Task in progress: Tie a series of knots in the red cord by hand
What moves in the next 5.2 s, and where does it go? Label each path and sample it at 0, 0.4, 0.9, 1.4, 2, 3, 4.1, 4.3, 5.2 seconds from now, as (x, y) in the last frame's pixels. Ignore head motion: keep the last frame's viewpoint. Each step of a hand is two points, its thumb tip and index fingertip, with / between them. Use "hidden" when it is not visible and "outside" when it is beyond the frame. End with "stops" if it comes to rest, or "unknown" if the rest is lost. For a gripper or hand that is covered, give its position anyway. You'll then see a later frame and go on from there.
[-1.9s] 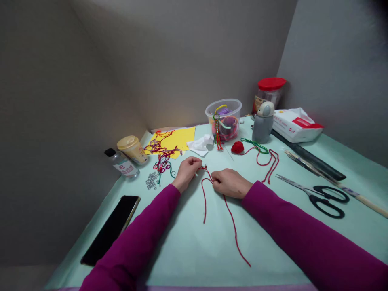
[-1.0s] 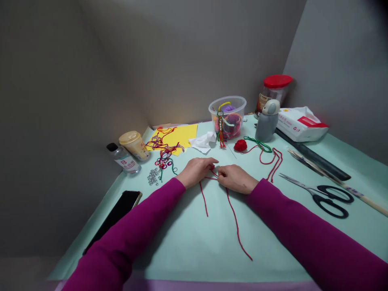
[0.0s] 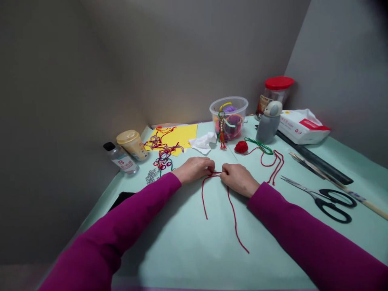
red cord: (217, 175) (216, 174) (216, 174) (211, 171) (207, 171) (204, 175) (210, 171) (210, 172) (215, 183)
left hand: (209, 173)/(213, 174) (209, 171)/(211, 172) (212, 172)/(212, 174) (206, 167)/(207, 169) (203, 175)/(203, 174) (201, 177)/(199, 182) (209, 161)/(209, 162) (206, 163)/(208, 164) (203, 197)/(202, 203)
right hand: (224, 174)/(224, 178) (223, 174)/(223, 178) (223, 173)/(222, 177) (219, 172)/(218, 175) (214, 171)/(212, 171) (209, 176)/(207, 178) (214, 172)/(213, 176) (214, 175)/(213, 180) (215, 180)/(217, 182)

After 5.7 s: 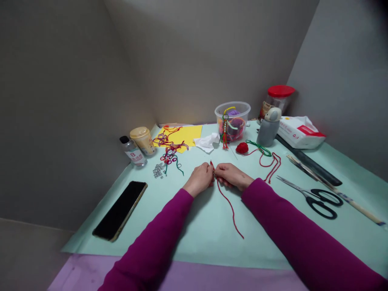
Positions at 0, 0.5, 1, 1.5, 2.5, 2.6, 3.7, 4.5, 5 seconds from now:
left hand: (214, 166)/(215, 175) (215, 172)/(212, 179) (216, 176)/(214, 180) (217, 176)/(214, 180) (214, 177)/(209, 180) (213, 177)/(210, 181) (230, 210)/(229, 216) (210, 167)/(210, 170) (211, 171)/(211, 174)
right hand: (216, 174)/(219, 176) (217, 178)/(218, 178) (215, 185)/(214, 190) (211, 172)/(210, 178) (215, 176)/(218, 178) stops

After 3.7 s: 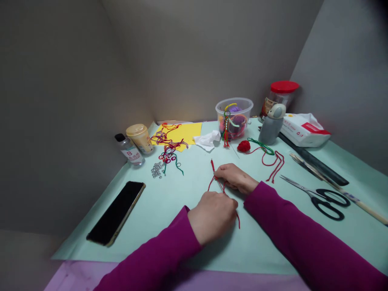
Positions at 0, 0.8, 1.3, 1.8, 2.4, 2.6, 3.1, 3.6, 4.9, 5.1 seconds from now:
left hand: (233, 211)/(232, 218) (211, 166)/(211, 169) (212, 170)/(211, 174) (215, 175)/(214, 180) (214, 176)/(213, 182) (215, 176)/(212, 182) (217, 178)/(215, 182) (217, 175)/(213, 179) (211, 176)/(213, 179) (214, 183)/(216, 185)
right hand: (216, 177)/(220, 177) (217, 176)/(219, 177) (217, 176)/(219, 177) (216, 176)/(217, 178) (220, 178)/(222, 181) (218, 185)/(221, 191) (206, 260)/(201, 268) (216, 173)/(216, 170) (216, 176)/(219, 179) (216, 176)/(220, 179)

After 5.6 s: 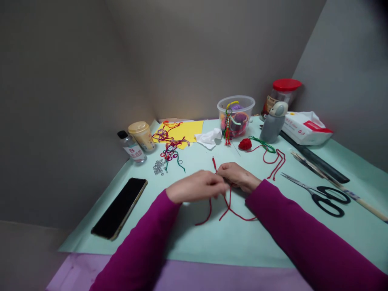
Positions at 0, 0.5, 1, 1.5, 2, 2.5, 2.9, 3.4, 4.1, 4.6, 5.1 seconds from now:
red cord: (226, 196) (218, 178) (217, 179) (216, 179) (215, 175) (215, 178) (213, 179) (218, 175) (221, 190) stops
black smartphone: (120, 208) (120, 208) (120, 208) (120, 208) (120, 208) (120, 208) (120, 208) (120, 208) (121, 218) (136, 206) (156, 207)
left hand: (227, 188)/(224, 199) (216, 173)/(218, 176) (213, 172)/(213, 178) (214, 174)/(213, 179) (217, 175)/(213, 181) (217, 174)/(214, 178) (217, 174)/(212, 179) (216, 178)/(216, 180) (139, 208)/(128, 191) (143, 205)/(130, 188) (165, 203)/(152, 184)
right hand: (218, 176)/(220, 176) (218, 174)/(220, 176) (216, 175)/(220, 177) (218, 177)/(218, 179) (219, 191)/(219, 197) (215, 171)/(213, 170) (217, 175)/(221, 177) (216, 175)/(221, 176) (217, 179)/(223, 183) stops

